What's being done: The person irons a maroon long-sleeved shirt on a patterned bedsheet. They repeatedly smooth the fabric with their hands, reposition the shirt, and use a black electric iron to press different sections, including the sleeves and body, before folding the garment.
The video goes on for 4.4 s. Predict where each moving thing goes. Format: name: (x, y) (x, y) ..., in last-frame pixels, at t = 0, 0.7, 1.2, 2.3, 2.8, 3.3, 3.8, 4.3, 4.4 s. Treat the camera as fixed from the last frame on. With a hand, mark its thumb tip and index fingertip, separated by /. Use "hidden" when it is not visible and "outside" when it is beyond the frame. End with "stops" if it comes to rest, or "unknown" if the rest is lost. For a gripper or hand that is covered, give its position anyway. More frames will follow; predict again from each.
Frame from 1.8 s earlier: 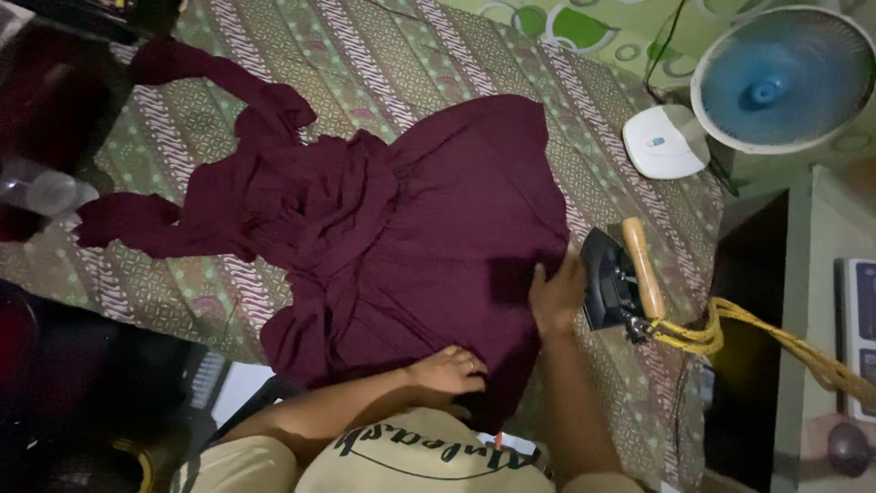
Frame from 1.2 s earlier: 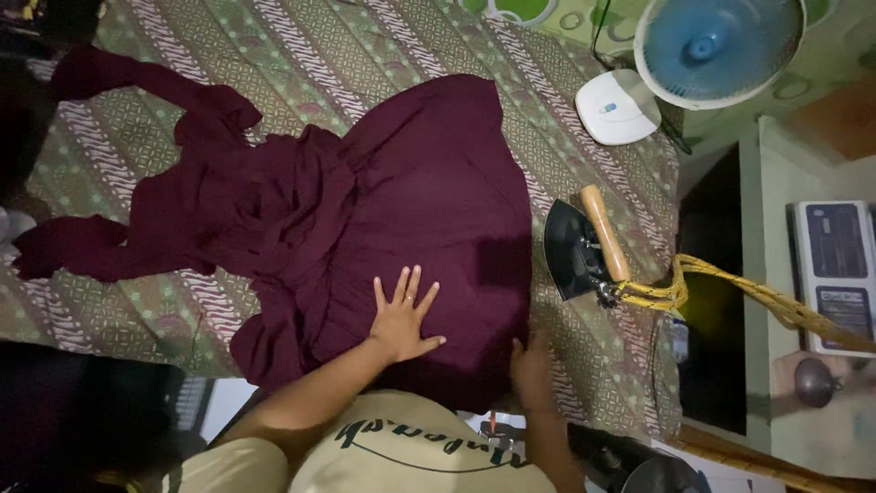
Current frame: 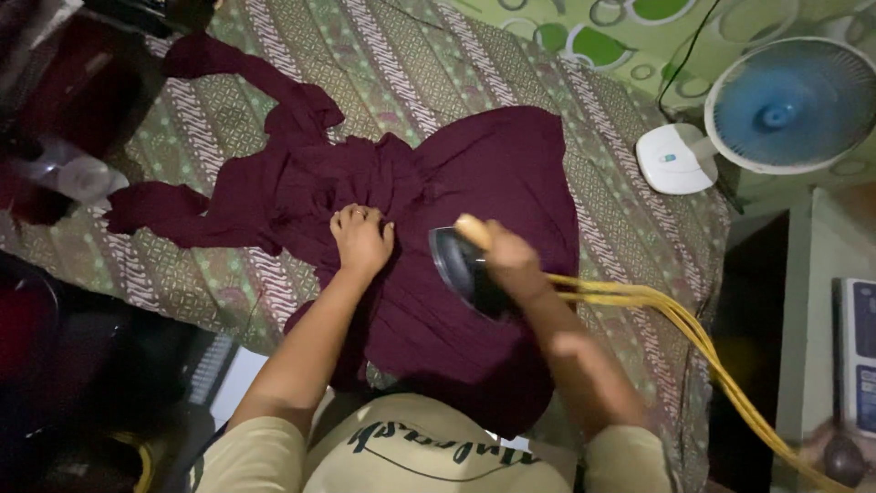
maroon long-sleeved shirt: (411, 233) (397, 220) (403, 213) (387, 234) (393, 243) (409, 241) (399, 235) (401, 223) (401, 225)
black iron with wooden handle: (479, 267) (519, 262) (446, 259) (481, 346) (433, 301) (547, 353) (486, 371) (406, 310) (405, 312)
left hand: (391, 228)/(380, 220) (381, 216)/(375, 217) (374, 225)/(370, 221) (369, 260)/(362, 259) (368, 307)/(366, 303) (386, 369)/(395, 354) (378, 308)/(352, 286) (330, 304)/(324, 297) (327, 302)/(322, 295)
right hand: (484, 245)/(487, 229) (532, 240)/(535, 237) (452, 240)/(449, 228) (493, 344)/(495, 329) (440, 277)/(438, 269) (568, 329)/(568, 330) (491, 367)/(492, 356) (409, 278)/(406, 279) (406, 278)/(403, 279)

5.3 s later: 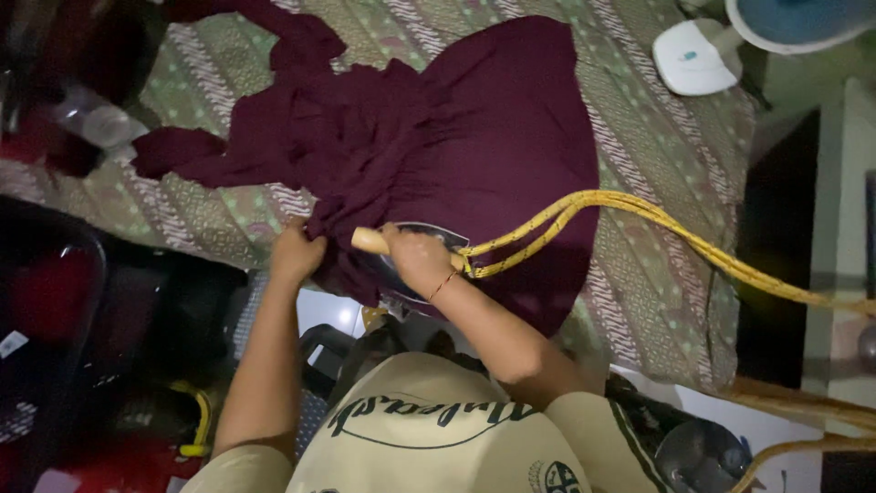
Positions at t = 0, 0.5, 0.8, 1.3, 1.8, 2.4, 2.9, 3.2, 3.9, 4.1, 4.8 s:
maroon long-sleeved shirt: (404, 151) (413, 160) (407, 163) (409, 169) (401, 162) (413, 165) (407, 165) (390, 159) (387, 148) (375, 77) outside
black iron with wooden handle: (411, 260) (543, 329) (590, 316) (579, 238) (629, 203) stops
left hand: (319, 239)/(309, 226) (357, 233)/(331, 210) (357, 227)/(341, 218) (358, 218)/(351, 205) (443, 254)/(456, 245) (386, 217)/(380, 200) (345, 190)/(340, 201) (330, 191)/(323, 191) (310, 161)/(301, 148) (230, 25)/outside outside
right hand: (401, 243)/(395, 240) (528, 301)/(525, 309) (587, 283)/(583, 278) (601, 210)/(602, 203) (501, 139)/(513, 127) (510, 122)/(519, 120) (415, 111)/(421, 92) (497, 35)/(508, 31) (410, 77)/(416, 64) outside outside

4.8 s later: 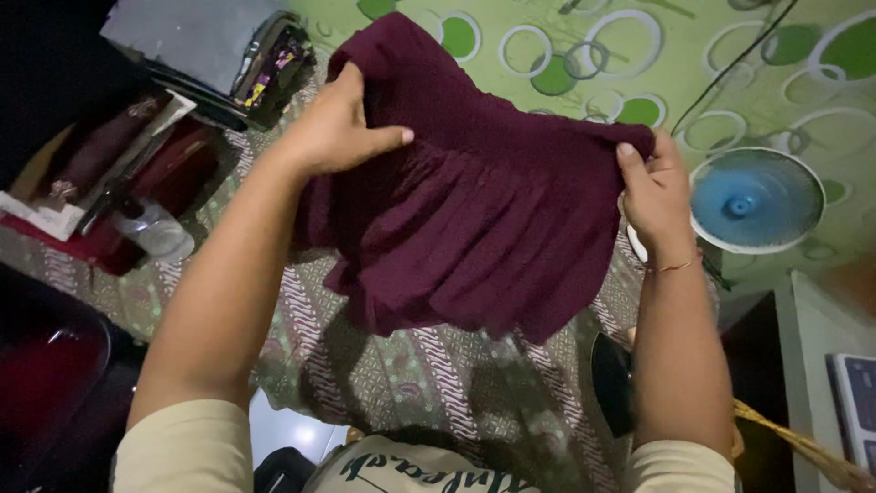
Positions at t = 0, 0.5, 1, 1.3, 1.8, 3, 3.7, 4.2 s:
maroon long-sleeved shirt: (472, 205) (493, 196) (517, 213) (504, 245) (590, 93) (482, 298) (474, 302) (476, 314)
left hand: (396, 134)/(366, 81) (429, 112)/(416, 99) (440, 117)/(459, 62) (467, 117)/(466, 93) (516, 91)/(514, 81) (387, 294)/(368, 283) (390, 256)/(385, 254) (398, 436)/(414, 428)
right hand: (628, 151)/(627, 134) (653, 161)/(643, 149) (690, 178)/(682, 153) (644, 162)/(642, 163) (696, 160)/(704, 154) (551, 348)/(551, 340) (549, 284)/(553, 286) (502, 439)/(493, 429)

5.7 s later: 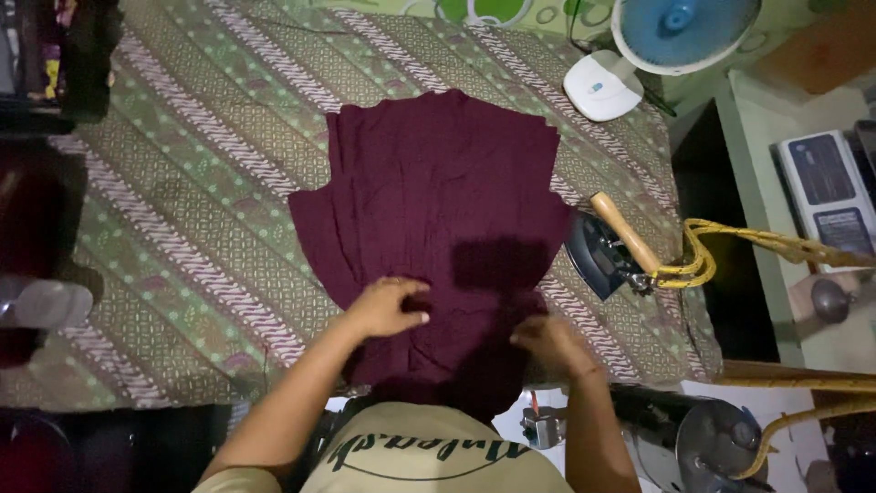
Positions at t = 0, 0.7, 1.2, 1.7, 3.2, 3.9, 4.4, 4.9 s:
maroon long-sleeved shirt: (438, 246) (424, 233) (417, 237) (408, 240) (408, 234) (414, 229) (416, 217) (413, 229)
black iron with wooden handle: (609, 249) (619, 220) (613, 196) stops
left hand: (424, 317)/(425, 289) (394, 226)/(385, 207) (312, 150)/(287, 150) (221, 144)/(216, 146) (331, 131)/(324, 116) (216, 127)/(207, 120) (359, 125)/(350, 103) (419, 150)/(409, 123)
right hand: (519, 334)/(521, 331) (647, 195)/(660, 187) (525, 153)/(540, 144) (576, 149)/(573, 146) (477, 109)/(476, 110) (594, 150)/(592, 148) (575, 148)/(588, 145) (595, 147)/(596, 146)

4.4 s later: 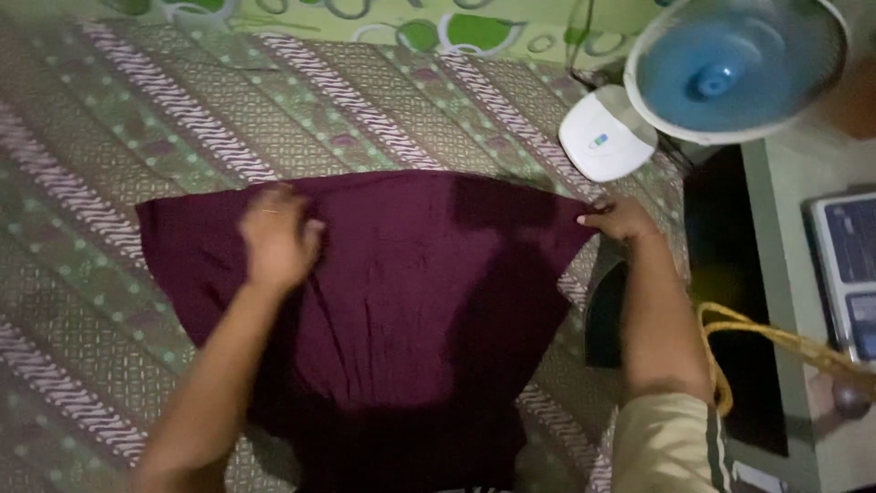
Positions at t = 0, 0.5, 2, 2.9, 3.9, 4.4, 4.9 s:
maroon long-sleeved shirt: (390, 322) (389, 322) (387, 314) (383, 310) (386, 300) (389, 301) (392, 308)
left hand: (315, 222)/(302, 198) (395, 238)/(383, 201) (239, 197)/(227, 174) (232, 183)/(216, 170) (349, 183)/(338, 161) (330, 148)/(331, 144) (409, 226)/(393, 193)
right hand: (583, 222)/(599, 215) (607, 219)/(608, 215) (447, 165)/(456, 168) (437, 155)/(450, 164) (522, 195)/(525, 185) (529, 179)/(533, 181) (510, 200)/(528, 184)

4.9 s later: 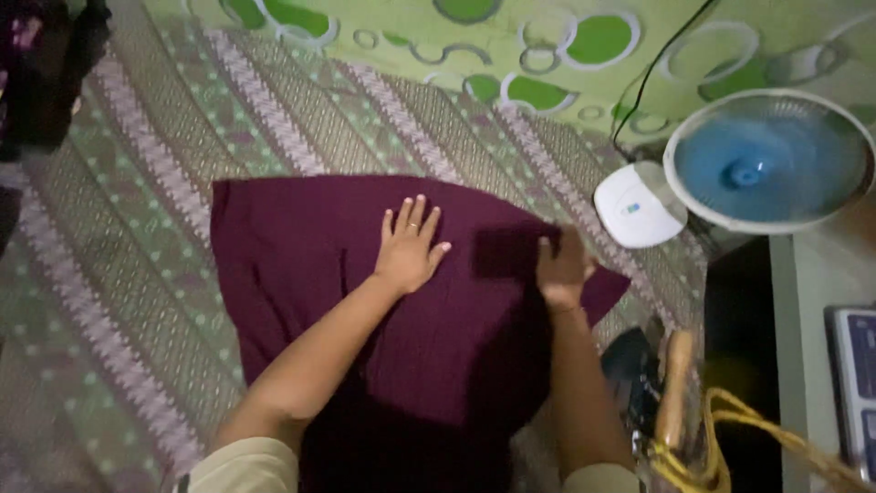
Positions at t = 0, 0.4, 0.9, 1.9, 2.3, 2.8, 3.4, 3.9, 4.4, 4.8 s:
maroon long-sleeved shirt: (411, 329) (403, 334) (403, 334) (401, 339) (401, 335) (389, 333) (376, 320) (365, 329) (370, 345) (371, 365)
black iron with wooden handle: (650, 390) (641, 373) (634, 398) (649, 395) stops
left hand: (446, 251)/(435, 218) (444, 480)/(448, 424) outside/(461, 460) (452, 485)/(456, 436) (427, 458)/(428, 410) (286, 298)/(268, 273) (219, 270)/(201, 252) (245, 317)/(239, 321) (249, 275)/(256, 278) (206, 255)/(186, 238)
right hand: (543, 243)/(561, 231) (671, 364)/(686, 367) (653, 387)/(676, 384) (504, 333)/(497, 321) (454, 269)/(458, 253) (436, 266)/(440, 258) (320, 278)/(314, 251) (333, 383)/(333, 354) (371, 434)/(376, 401) (429, 456)/(434, 424)

